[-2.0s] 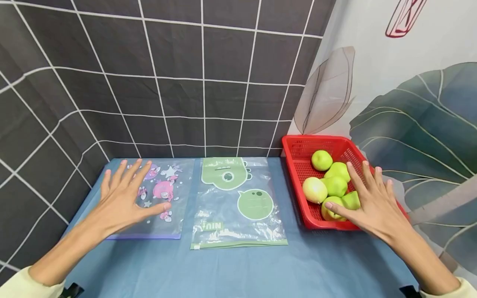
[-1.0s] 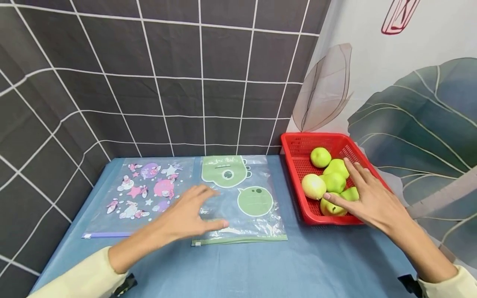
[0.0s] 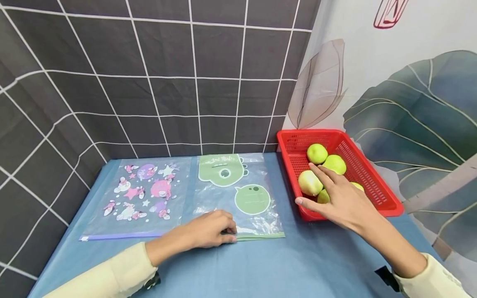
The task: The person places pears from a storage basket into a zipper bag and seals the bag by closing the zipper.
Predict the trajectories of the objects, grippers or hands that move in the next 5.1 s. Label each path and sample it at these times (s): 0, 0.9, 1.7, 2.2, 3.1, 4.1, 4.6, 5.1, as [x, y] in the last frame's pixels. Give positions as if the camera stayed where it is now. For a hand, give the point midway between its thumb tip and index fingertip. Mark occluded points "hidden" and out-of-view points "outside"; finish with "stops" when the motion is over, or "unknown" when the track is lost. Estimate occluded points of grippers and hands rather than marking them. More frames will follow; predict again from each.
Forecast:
clear zipper bag with green print: [236, 197] [231, 187] [241, 185] [238, 175] [231, 172] [231, 176] [229, 178] [226, 180]
left hand: [238, 240] [234, 211] [244, 190] [242, 159] [207, 132] [216, 141] [221, 145] [231, 146]
right hand: [308, 182] [278, 192] [264, 187] [264, 161] [292, 152] [286, 156] [278, 159] [288, 156]

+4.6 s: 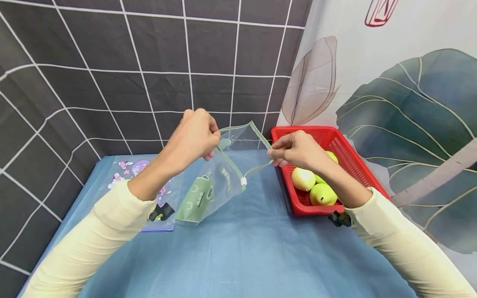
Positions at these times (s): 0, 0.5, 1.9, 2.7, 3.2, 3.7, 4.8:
green pear: [341, 191] [341, 191] [343, 192] [342, 192] [349, 182] [345, 161] [293, 124]
left hand: [214, 141] [224, 141] stops
right hand: [271, 154] [280, 151] [345, 190] [345, 193] [355, 183] [353, 162] [309, 125]

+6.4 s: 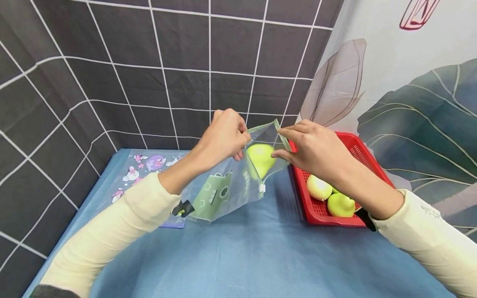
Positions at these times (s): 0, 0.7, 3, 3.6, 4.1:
clear zipper bag with green print: [235, 176] [237, 167] [238, 171] stops
green pear: [260, 159] [226, 178] [229, 182] stops
green pear: [341, 205] [341, 205] [350, 199] [343, 160] [322, 135]
left hand: [247, 139] [244, 126] [244, 133] [247, 134] [248, 133]
right hand: [279, 144] [321, 138] [360, 196] [357, 161] [342, 136]

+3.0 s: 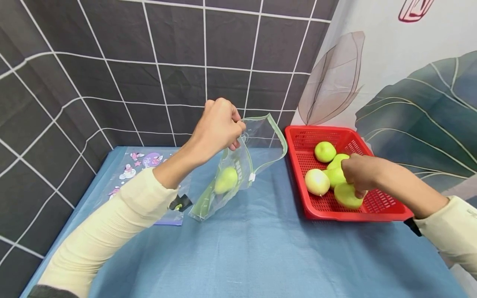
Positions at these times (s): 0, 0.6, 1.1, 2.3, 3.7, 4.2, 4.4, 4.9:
green pear: [348, 195] [341, 156] [322, 131] [273, 136] [229, 195] stops
right hand: [358, 192] [354, 157] [340, 132] [290, 135] [301, 132] [320, 143] [327, 149] [341, 174]

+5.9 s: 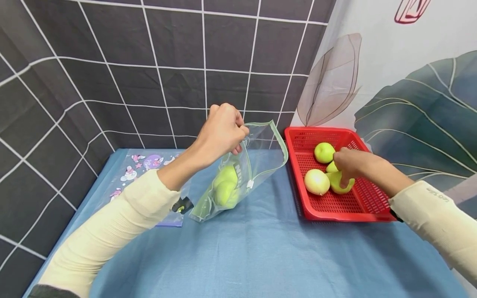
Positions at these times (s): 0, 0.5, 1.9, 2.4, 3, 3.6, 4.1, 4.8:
green pear: [341, 182] [340, 184] [339, 156] [326, 134] [304, 122] [278, 134] [269, 142] [243, 183]
right hand: [345, 182] [345, 184] [350, 159] [338, 139] [317, 124] [290, 138] [280, 147] [301, 138]

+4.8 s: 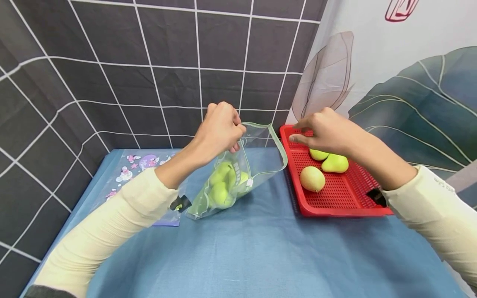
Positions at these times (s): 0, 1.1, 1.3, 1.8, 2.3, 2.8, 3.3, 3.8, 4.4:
green pear: [335, 164] [335, 164] [335, 164] [335, 164] [335, 163] [337, 163] [343, 154] [338, 140] [314, 113]
right hand: [296, 136] [334, 146] [336, 147] [337, 153] [338, 155] [341, 154] [349, 143] [344, 132] [324, 112]

